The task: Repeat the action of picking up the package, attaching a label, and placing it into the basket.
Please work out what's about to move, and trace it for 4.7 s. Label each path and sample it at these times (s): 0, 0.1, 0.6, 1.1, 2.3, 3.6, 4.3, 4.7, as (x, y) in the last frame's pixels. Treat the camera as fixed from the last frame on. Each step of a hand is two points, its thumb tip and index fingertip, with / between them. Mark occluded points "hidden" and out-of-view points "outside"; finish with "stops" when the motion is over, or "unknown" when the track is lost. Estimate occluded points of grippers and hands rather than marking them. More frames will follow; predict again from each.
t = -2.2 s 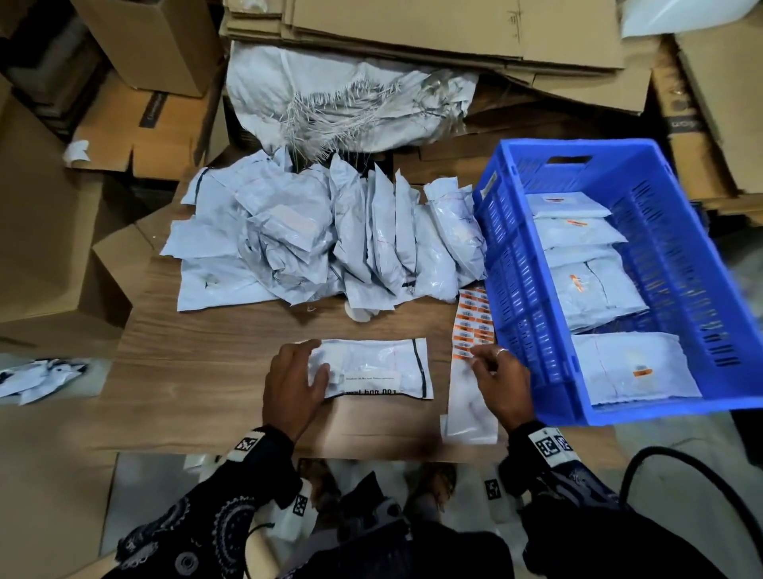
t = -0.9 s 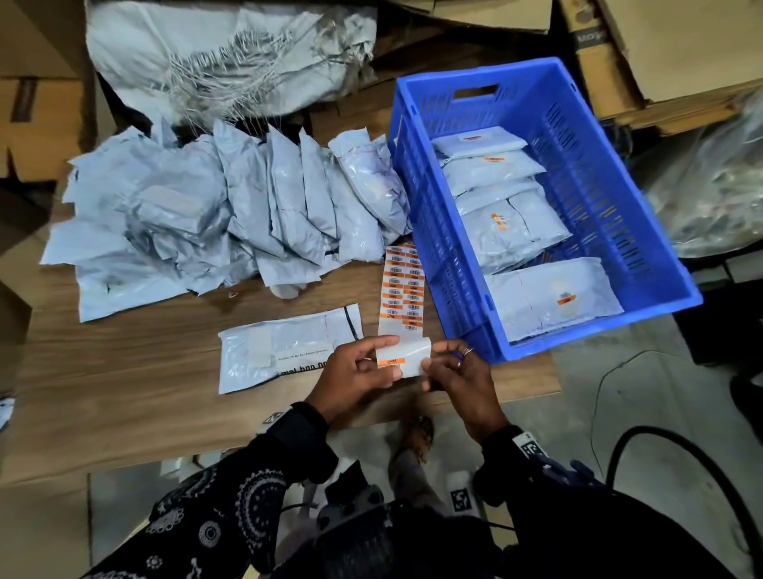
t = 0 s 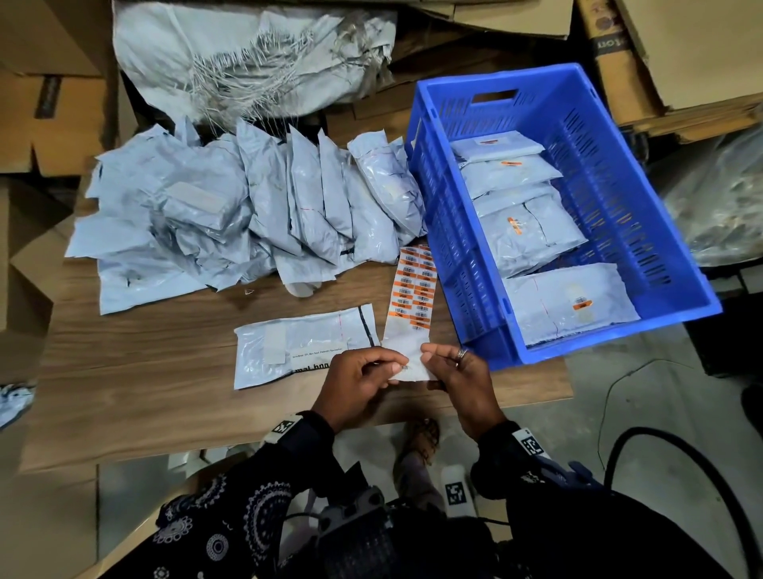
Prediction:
white mailer package with black print: (305, 345) (305, 345) (305, 345) (305, 345) (288, 344) (274, 355) (481, 231) (602, 280)
orange barcode label: (377, 363) (373, 363) (357, 365) (296, 364) (269, 339) (259, 344) (455, 215) (573, 271)
left hand: (394, 364)/(403, 361) (394, 364)/(403, 362) (354, 367)/(357, 351) (288, 373)/(278, 345) (267, 406)/(275, 366) (255, 396)/(262, 366) (376, 317)/(387, 304) (433, 334)/(443, 330)
right hand: (428, 355)/(425, 348) (432, 356)/(431, 348) (429, 388)/(430, 386) (304, 369)/(306, 358) (279, 325)/(282, 324) (290, 336)/(292, 333) (500, 195)/(492, 193) (596, 244)/(585, 235)

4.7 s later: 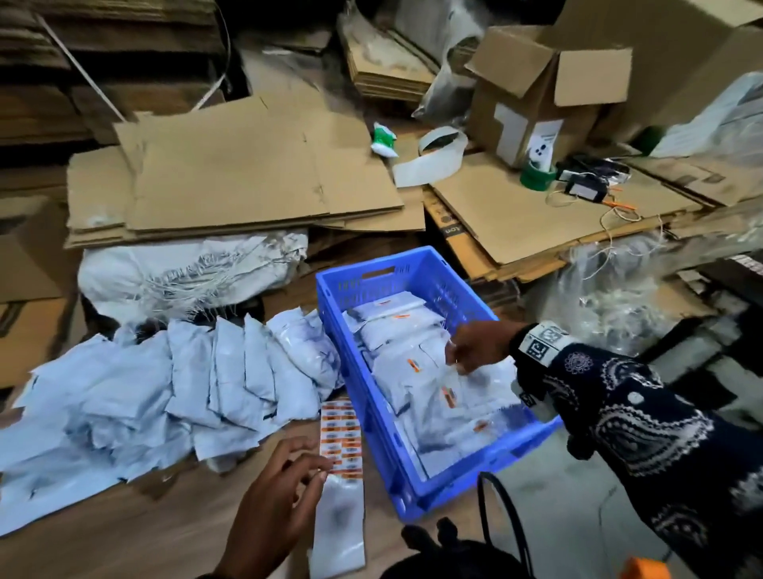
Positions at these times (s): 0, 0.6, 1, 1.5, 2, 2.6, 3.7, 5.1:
white mailer package with black print: (467, 400) (454, 425) stops
strip of orange barcode labels: (341, 484) (341, 484) (341, 484) (341, 484) (341, 484) (341, 484) (340, 505) (318, 498)
glossy white mailer package: (129, 382) (129, 382) (129, 382) (117, 401) (86, 379) (133, 512) (186, 546) outside
orange barcode label: (449, 396) (445, 427) stops
left hand: (322, 481)/(333, 476) (293, 504)/(301, 499) (228, 487)/(234, 485) (59, 520)/(67, 513) (42, 525)/(44, 495) (130, 531)/(134, 493) (189, 566)/(197, 536) outside/(328, 557)
right hand: (462, 370)/(455, 364) (444, 393)/(435, 386) (329, 348)/(330, 346) (113, 431)/(123, 384) (116, 397)/(103, 379) (201, 549)/(170, 534) (350, 557)/(353, 539) (352, 485)/(356, 496)

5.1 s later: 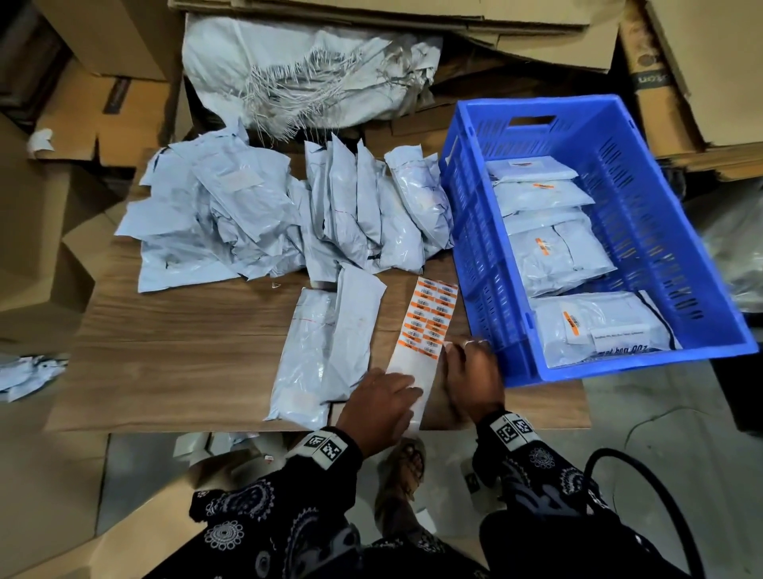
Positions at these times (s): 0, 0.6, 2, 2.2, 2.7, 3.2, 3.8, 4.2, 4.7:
strip of orange barcode labels: (420, 346) (412, 361) stops
long white mailer package: (353, 332) (360, 331) (330, 335) (331, 337) (338, 328) (348, 304) (439, 260) (574, 201) (556, 236)
orange barcode label: hidden (419, 346) (336, 315) (341, 317) (345, 305) (359, 280) (462, 232) (592, 194) (563, 230)
left hand: (409, 414)/(417, 394) (349, 334)/(351, 330) (326, 310)/(327, 308) (324, 311)/(328, 308) (326, 301)/(333, 296) (341, 273)/(346, 269) (376, 248)/(390, 237) (392, 274)/(404, 270) (438, 270)/(443, 270)
right hand: (451, 345)/(450, 354) (422, 344)/(418, 341) (344, 308)/(357, 293) (351, 303)/(365, 295) (370, 283)/(373, 283) (374, 275)/(390, 252) (489, 237)/(477, 233) (601, 205)/(605, 209) (578, 234)/(584, 249)

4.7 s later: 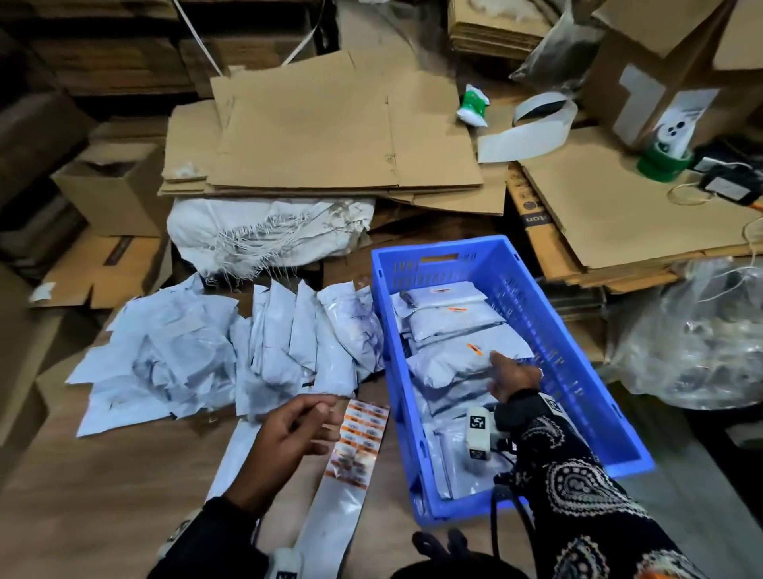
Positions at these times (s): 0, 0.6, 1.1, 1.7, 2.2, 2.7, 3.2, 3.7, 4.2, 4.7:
strip of orange barcode labels: (346, 480) (346, 480) (344, 491) (344, 493) (349, 496) (349, 505) (346, 505) (351, 489) stops
long white mailer package: (469, 355) (488, 345) stops
glossy white mailer package: (236, 460) (236, 460) (236, 460) (236, 460) (236, 460) (236, 460) (236, 460) (240, 499) (239, 490) (241, 486)
orange barcode label: hidden hidden hidden hidden hidden hidden (330, 467) (242, 532) hidden hidden
left hand: (324, 407)/(333, 404) (255, 429)/(270, 424) (191, 488)/(200, 484) (252, 504)/(261, 505) (319, 530)/(317, 506) (323, 550)/(311, 553) (268, 536)/(270, 543) (188, 540)/(187, 544) (196, 543)/(192, 539) (195, 561)/(191, 543)
right hand: (486, 352)/(498, 365) (349, 319)/(356, 316) (324, 468)/(337, 462) (322, 479)/(334, 482) (333, 487)/(337, 490) (342, 472)/(341, 476) (333, 462)/(331, 470) (244, 526)/(250, 518) (204, 565)/(219, 535) (212, 548)/(229, 511)

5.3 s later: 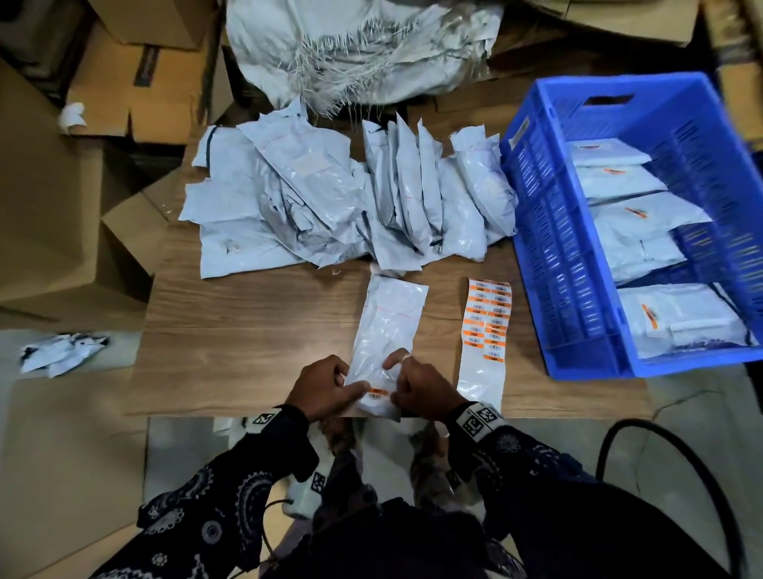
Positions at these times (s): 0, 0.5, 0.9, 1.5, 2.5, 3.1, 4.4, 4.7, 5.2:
glossy white mailer package: (386, 343) (388, 337) (416, 302) (606, 205) (619, 143) stops
white mailer package with pale sticker: (304, 167) (304, 167) (304, 167) (304, 167) (304, 167) (304, 167) (398, 286) (424, 330) (390, 350)
orange barcode label: (378, 393) (383, 384) (418, 346) (586, 243) (575, 141) (568, 143) stops
left hand: (368, 388)/(348, 380) (367, 386)/(353, 371) (390, 347)/(387, 327) (486, 262)/(501, 251) (458, 274)/(455, 267) (410, 242)/(415, 238) (375, 290)/(379, 284) (402, 335)/(405, 333) (377, 354)/(366, 348)
right hand: (395, 397)/(389, 378) (386, 383)/(410, 353) (439, 342)/(460, 306) (635, 226)/(627, 217) (612, 145)/(612, 161) (521, 126)/(526, 153) (413, 310)/(403, 294) (431, 326)/(423, 321) (459, 367)/(456, 363)

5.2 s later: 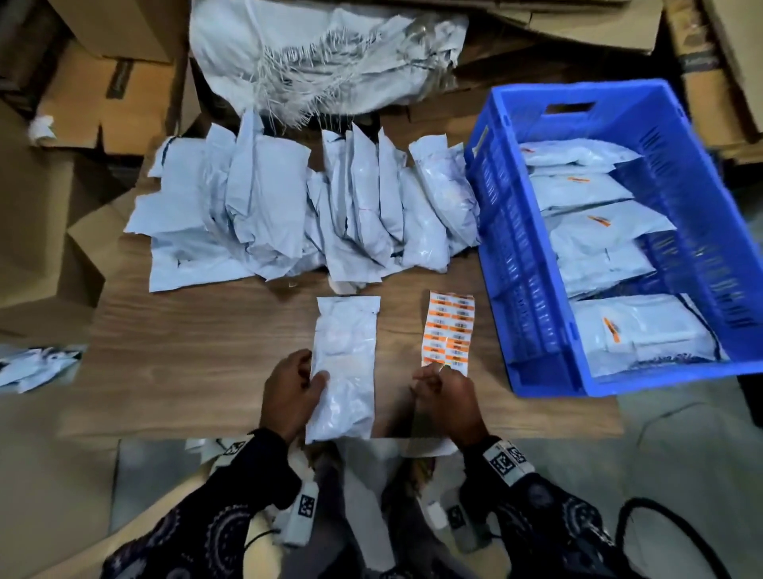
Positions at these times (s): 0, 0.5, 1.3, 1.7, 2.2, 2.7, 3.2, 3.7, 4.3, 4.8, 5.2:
white mailer package with pale sticker: (343, 368) (342, 367) (342, 367) (342, 367) (344, 365) (343, 368) (345, 365) (346, 366) (339, 375) (396, 326) (517, 242)
orange barcode label: hidden (451, 373) (456, 356) (458, 349) (358, 362) (345, 366) (333, 369) (339, 366) (336, 371) (393, 321) (518, 235)
left hand: (326, 372)/(318, 365) (420, 436)/(424, 397) (410, 432)/(420, 399) (414, 432)/(418, 401) (327, 415)/(325, 394) (321, 418)/(325, 396) (317, 424)/(324, 381) (314, 421)/(327, 372) (325, 370)/(306, 343) (376, 306)/(387, 274) (459, 254)/(470, 240)
right hand: (416, 386)/(412, 381) (442, 382)/(453, 363) (459, 354)/(457, 358) (461, 351)/(457, 350) (360, 371)/(355, 359) (337, 371)/(334, 361) (338, 364)/(348, 351) (356, 357)/(351, 353) (348, 362)/(367, 350) (409, 320)/(410, 309) (511, 257)/(499, 240)

